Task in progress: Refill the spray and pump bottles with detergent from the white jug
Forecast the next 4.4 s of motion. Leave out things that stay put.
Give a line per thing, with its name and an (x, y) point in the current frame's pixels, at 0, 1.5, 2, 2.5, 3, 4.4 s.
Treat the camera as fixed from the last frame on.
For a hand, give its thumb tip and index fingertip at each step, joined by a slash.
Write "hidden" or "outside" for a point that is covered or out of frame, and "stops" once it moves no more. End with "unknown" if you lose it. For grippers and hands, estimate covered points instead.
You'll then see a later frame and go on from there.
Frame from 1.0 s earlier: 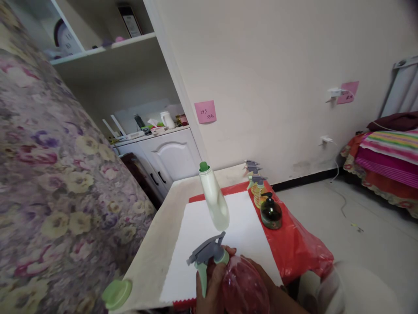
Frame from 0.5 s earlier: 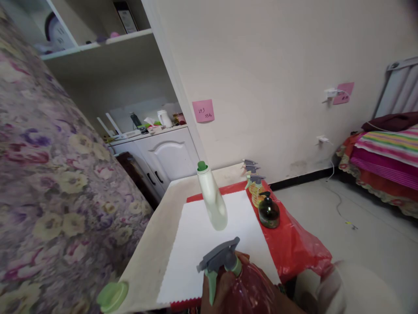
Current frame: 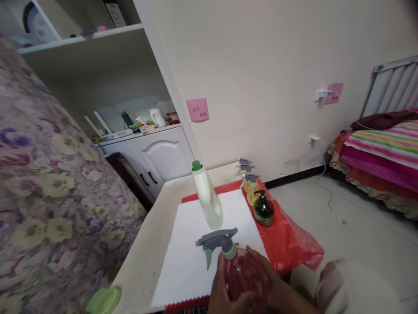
pink spray bottle with grey trigger: (242, 273) (253, 241) (277, 232) (276, 236) stops
left hand: (252, 291)/(233, 246) (264, 252)/(248, 224) (286, 242)/(271, 218) (278, 250)/(265, 222) (277, 249)/(267, 222) (210, 271)/(205, 254)
right hand: (245, 246)/(231, 259) (289, 246)/(280, 235) (293, 239)/(284, 229) (295, 244)/(283, 225) (295, 243)/(284, 225) (236, 275)/(235, 253)

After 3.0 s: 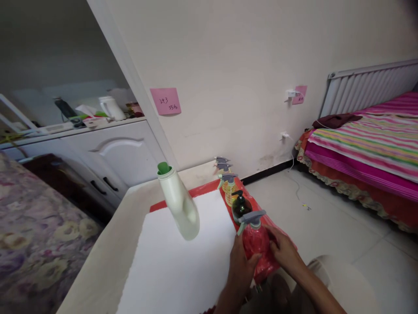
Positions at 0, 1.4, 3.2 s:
left hand: (256, 256)/(246, 227) (183, 296)/(176, 276) (170, 298)/(168, 279)
right hand: (273, 244)/(262, 226) (214, 293)/(212, 267) (216, 289)/(211, 264)

